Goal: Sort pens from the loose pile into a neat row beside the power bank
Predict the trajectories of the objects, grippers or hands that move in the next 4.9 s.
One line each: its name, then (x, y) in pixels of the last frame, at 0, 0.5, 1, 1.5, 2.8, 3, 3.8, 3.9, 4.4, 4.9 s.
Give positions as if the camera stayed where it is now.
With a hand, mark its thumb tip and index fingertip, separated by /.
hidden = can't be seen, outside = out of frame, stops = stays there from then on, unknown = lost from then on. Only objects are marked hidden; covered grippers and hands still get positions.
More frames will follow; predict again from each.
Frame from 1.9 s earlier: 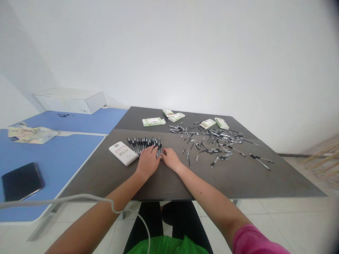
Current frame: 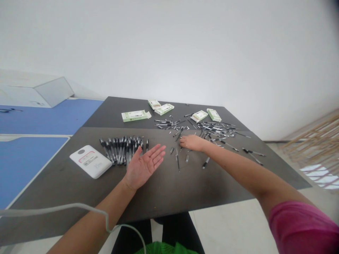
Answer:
clear pen barrel with black grip: hidden hidden hidden hidden (182, 171) (182, 171) (213, 170) (210, 169) (210, 170) (200, 173)
thin pen ink refill: hidden (180, 133) (166, 146) (156, 144) (163, 149) (164, 150) hidden hidden hidden hidden
left hand: (143, 146)/(160, 145) (159, 152)/(162, 147) (174, 157)/(173, 162) (164, 150)/(163, 155) (169, 154)/(168, 159) (173, 158)/(173, 160) (174, 135)/(174, 135) (176, 134)/(176, 134) (182, 139)/(181, 140) (196, 153)/(196, 155)
right hand: (183, 146)/(184, 148) (183, 130)/(184, 132) (180, 152)/(178, 151) (229, 145)/(227, 145) (185, 175)/(183, 176) (185, 176)/(182, 176) (212, 177)/(208, 173) (211, 177)/(207, 172) (211, 177)/(207, 173) (204, 185)/(200, 179)

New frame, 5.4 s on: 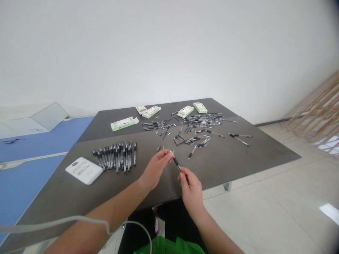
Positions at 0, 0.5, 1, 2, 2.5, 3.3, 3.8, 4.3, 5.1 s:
clear pen barrel with black grip: (179, 167) (177, 167) (176, 170) (178, 168) (189, 166) (175, 166) (172, 168) (172, 170) (156, 158)
small silver pen tip: (172, 154) (172, 156) (171, 159) (175, 157) (188, 156) (169, 157) hidden hidden hidden
clear and black pen cap: (158, 148) (158, 148) (158, 148) (158, 148) (159, 148) (165, 152) (167, 159) (168, 162) (152, 151)
left hand: (173, 155)/(174, 156) (173, 156)/(176, 157) (172, 158)/(176, 162) (176, 157)/(181, 158) (158, 145)/(156, 147) (167, 153)/(167, 152) (169, 161)/(171, 160) (165, 157)/(170, 156) (123, 153)/(128, 149)
right hand: (182, 175)/(178, 171) (178, 174)/(176, 172) (178, 175)/(173, 178) (181, 171)/(177, 174) (191, 168)/(186, 170) (178, 173)/(173, 176) (174, 173)/(168, 174) (174, 175)/(168, 175) (154, 165)/(150, 165)

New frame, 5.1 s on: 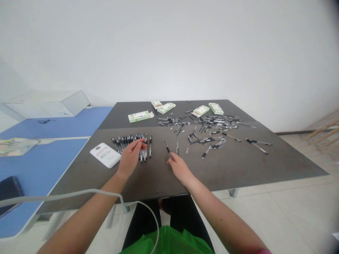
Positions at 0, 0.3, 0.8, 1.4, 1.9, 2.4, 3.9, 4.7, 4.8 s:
clear pen barrel with black grip: (169, 152) (155, 147) (155, 141) stops
clear and black pen cap: (166, 145) (157, 140) (155, 137) stops
clear pen barrel with black grip: hidden hidden hidden hidden hidden hidden (242, 150) (244, 146) (234, 145)
clear pen barrel with black grip: (260, 148) (260, 148) (260, 148) (260, 148) (260, 148) (250, 143) (231, 157) stops
clear pen barrel with black grip: (262, 143) (262, 143) (262, 143) (262, 143) (258, 142) (253, 142) (239, 146) stops
left hand: (142, 143)/(146, 140) (134, 150)/(138, 147) (159, 147)/(164, 145) (157, 149)/(159, 148) (157, 149)/(159, 148) (157, 149)/(159, 148) (179, 146)/(175, 143) (181, 143)/(179, 146) (182, 144)/(181, 149)
right hand: (168, 159)/(164, 158) (155, 155)/(156, 149) (193, 154)/(192, 148) (209, 150)/(210, 147) (256, 149)/(260, 141) (249, 147)/(251, 144) (242, 154)/(243, 150) (242, 154)/(244, 144) (231, 156)/(223, 150)

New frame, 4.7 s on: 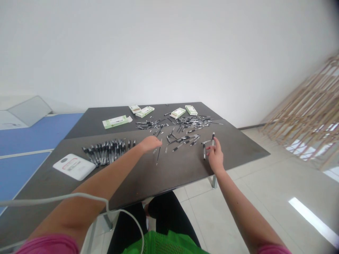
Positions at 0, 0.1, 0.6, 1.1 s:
thin pen ink refill: (159, 152) (159, 154) (159, 164) (173, 157)
clear pen barrel with black grip: (213, 140) (205, 141) (165, 164) (179, 149)
left hand: (160, 144)/(159, 147) (160, 145)/(160, 149) (161, 158)/(162, 161) (164, 167)/(169, 168)
right hand: (212, 147)/(213, 139) (203, 150)/(197, 146) (158, 169)/(156, 170) (169, 158)/(165, 159)

